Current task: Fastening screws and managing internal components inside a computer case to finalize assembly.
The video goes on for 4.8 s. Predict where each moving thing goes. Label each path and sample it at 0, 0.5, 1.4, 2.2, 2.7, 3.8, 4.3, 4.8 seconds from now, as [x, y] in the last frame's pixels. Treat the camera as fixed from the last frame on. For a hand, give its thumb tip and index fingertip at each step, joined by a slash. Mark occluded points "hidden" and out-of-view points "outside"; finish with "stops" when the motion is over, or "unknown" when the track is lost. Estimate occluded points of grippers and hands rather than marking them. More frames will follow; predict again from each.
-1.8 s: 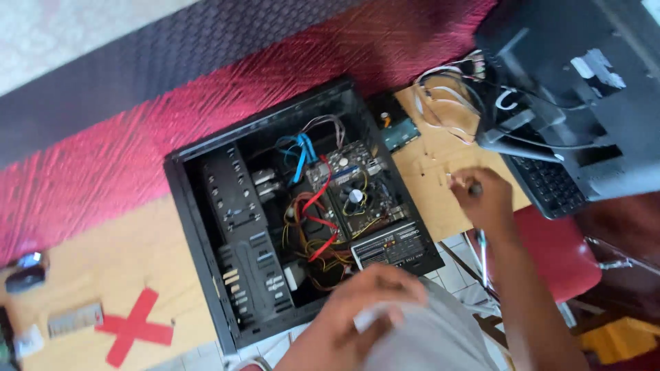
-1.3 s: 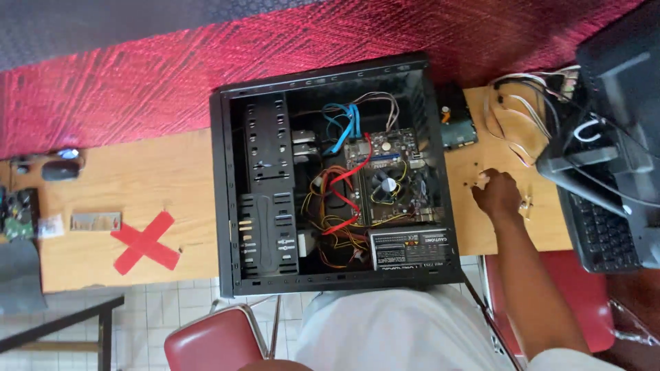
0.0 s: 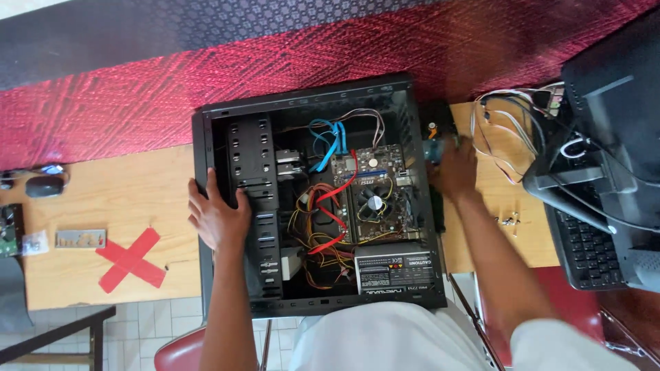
hard disk drive: [438, 134] [437, 130] [415, 256] [331, 308] [334, 257] [285, 137] [284, 136] [272, 136]
left hand: [242, 194]/[210, 172] [238, 194]/[210, 170] [401, 283]/[357, 197] [312, 228]/[351, 228] [331, 242]/[310, 209] [344, 214]/[334, 183] [244, 192]/[238, 171] [266, 173]/[268, 154]
right hand: [429, 168]/[446, 144] [431, 153]/[453, 126] [461, 276]/[443, 217] [482, 301]/[404, 269] [385, 246]/[391, 215] [320, 141]/[318, 124] [316, 147]/[316, 130] [294, 144]/[287, 134]

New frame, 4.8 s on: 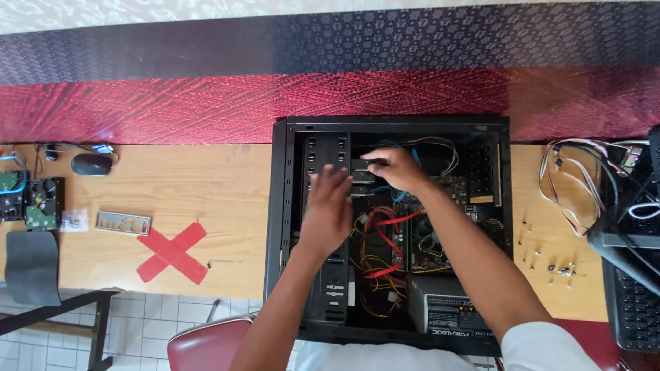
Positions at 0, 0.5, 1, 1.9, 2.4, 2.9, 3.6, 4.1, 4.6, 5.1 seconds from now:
screwdriver with dark green handle: hidden hidden [498, 253] [513, 246] [563, 317] [509, 304] [582, 337] [566, 334] [508, 295] [474, 303]
small metal screw: hidden hidden hidden hidden hidden hidden [423, 304] [425, 318] [428, 340] [403, 312]
left hand: [348, 200]/[353, 180] [371, 203]/[367, 168] [366, 201]/[366, 172] [366, 200]/[367, 175] [515, 364]/[516, 331] [480, 343]/[483, 331] [411, 314]/[417, 299] [420, 326]/[423, 311] [426, 346]/[426, 336] [402, 319]/[403, 309]
right hand: [368, 168]/[361, 156] [499, 179]/[494, 171] [500, 264]/[511, 254] [508, 249]/[510, 241] [513, 320]/[541, 318] [479, 313]/[492, 306] [627, 361]/[581, 319] [610, 351]/[566, 317] [557, 289]/[514, 284] [496, 289]/[485, 287]

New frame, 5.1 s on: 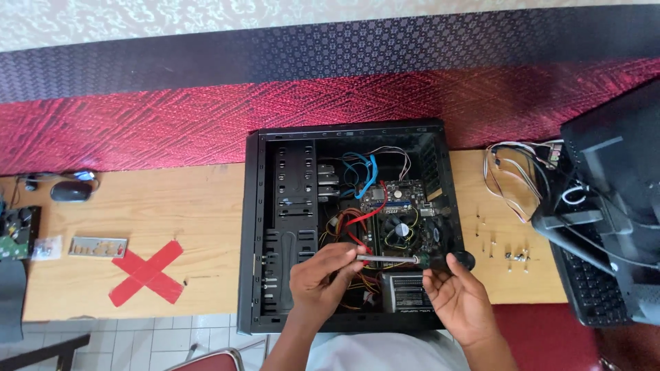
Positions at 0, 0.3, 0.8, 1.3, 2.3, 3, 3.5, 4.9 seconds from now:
screwdriver with dark green handle: [425, 261] [410, 264] [420, 261] [439, 226] [414, 211] [405, 192] [347, 139] [338, 136]
small metal screw: [357, 257] [337, 245] [377, 221] [375, 188] [341, 187] [331, 175] [290, 145] [292, 147]
left hand: [357, 266]/[355, 252] [337, 252]/[333, 236] [335, 226]/[337, 190] [364, 192]/[350, 153] [351, 181]/[350, 161] [364, 181]/[346, 168] [357, 182]/[342, 168] [360, 189]/[342, 160]
right hand: [449, 259]/[441, 260] [440, 268]/[433, 268] [446, 275]/[433, 270] [473, 240]/[459, 231] [442, 218]/[432, 215] [426, 198]/[431, 199] [347, 146]/[363, 127] [334, 139]/[347, 125]

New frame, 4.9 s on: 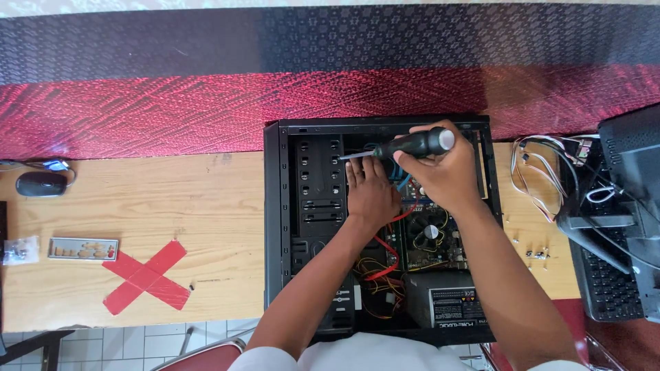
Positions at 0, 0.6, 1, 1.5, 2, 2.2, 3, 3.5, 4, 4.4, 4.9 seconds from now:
screwdriver with dark green handle: [397, 147] [393, 147] [390, 148] [383, 150] [366, 147] [363, 149] [353, 144] [350, 146] [338, 148] [349, 146] [349, 144]
small metal screw: [338, 158] [337, 161] [333, 161] [332, 164] [330, 167] [330, 168] hidden hidden hidden hidden hidden
left hand: [394, 193]/[373, 158] [390, 187]/[373, 154] [390, 189]/[379, 152] [390, 187]/[378, 152] [391, 197]/[379, 163] [390, 203]/[380, 165] [381, 199]/[374, 167] stops
right hand: [393, 152]/[408, 134] [390, 157]/[403, 134] [390, 155]/[403, 134] [380, 157]/[393, 135] [367, 155]/[367, 133] [364, 157]/[362, 133] [351, 148]/[345, 123] [349, 139]/[340, 132] [337, 156]/[329, 132] [330, 134]/[370, 131] [331, 146]/[352, 112]

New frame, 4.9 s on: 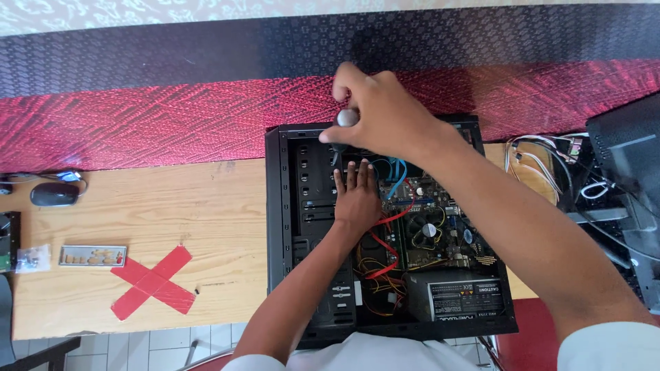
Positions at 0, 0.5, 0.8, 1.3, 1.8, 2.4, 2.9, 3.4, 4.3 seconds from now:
right hand: [326, 139]/[344, 108] [350, 132]/[346, 114] [362, 135]/[344, 115] [337, 142]/[352, 125] [341, 140]/[341, 119] [350, 138]/[344, 120] [354, 129]/[346, 106] [338, 132]/[358, 110] [350, 127]/[344, 101]

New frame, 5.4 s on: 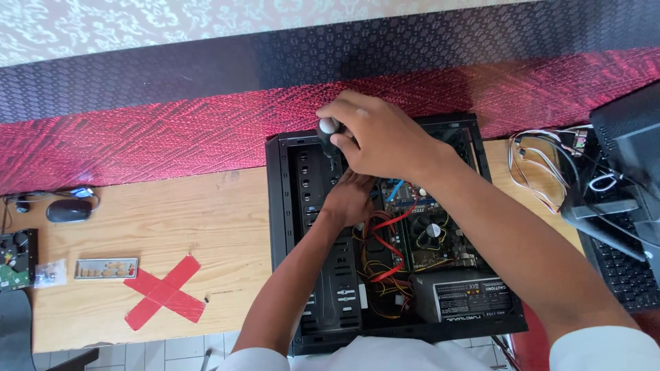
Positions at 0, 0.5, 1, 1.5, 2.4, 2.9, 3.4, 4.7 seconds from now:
screwdriver with dark green handle: [330, 143] [341, 144] [334, 147] [340, 144] [339, 150] [334, 146] [338, 140] [457, 140]
left hand: [372, 199]/[376, 173] [371, 197]/[375, 177] [371, 198]/[373, 177] [371, 199]/[374, 180] [364, 186]/[373, 160] [365, 189]/[373, 173] stops
right hand: [332, 138]/[322, 118] [327, 142]/[331, 113] [326, 147]/[327, 128] [335, 143]/[333, 117] [329, 149]/[329, 135] [338, 140]/[326, 125] [333, 131]/[342, 109] [502, 163]/[513, 162]

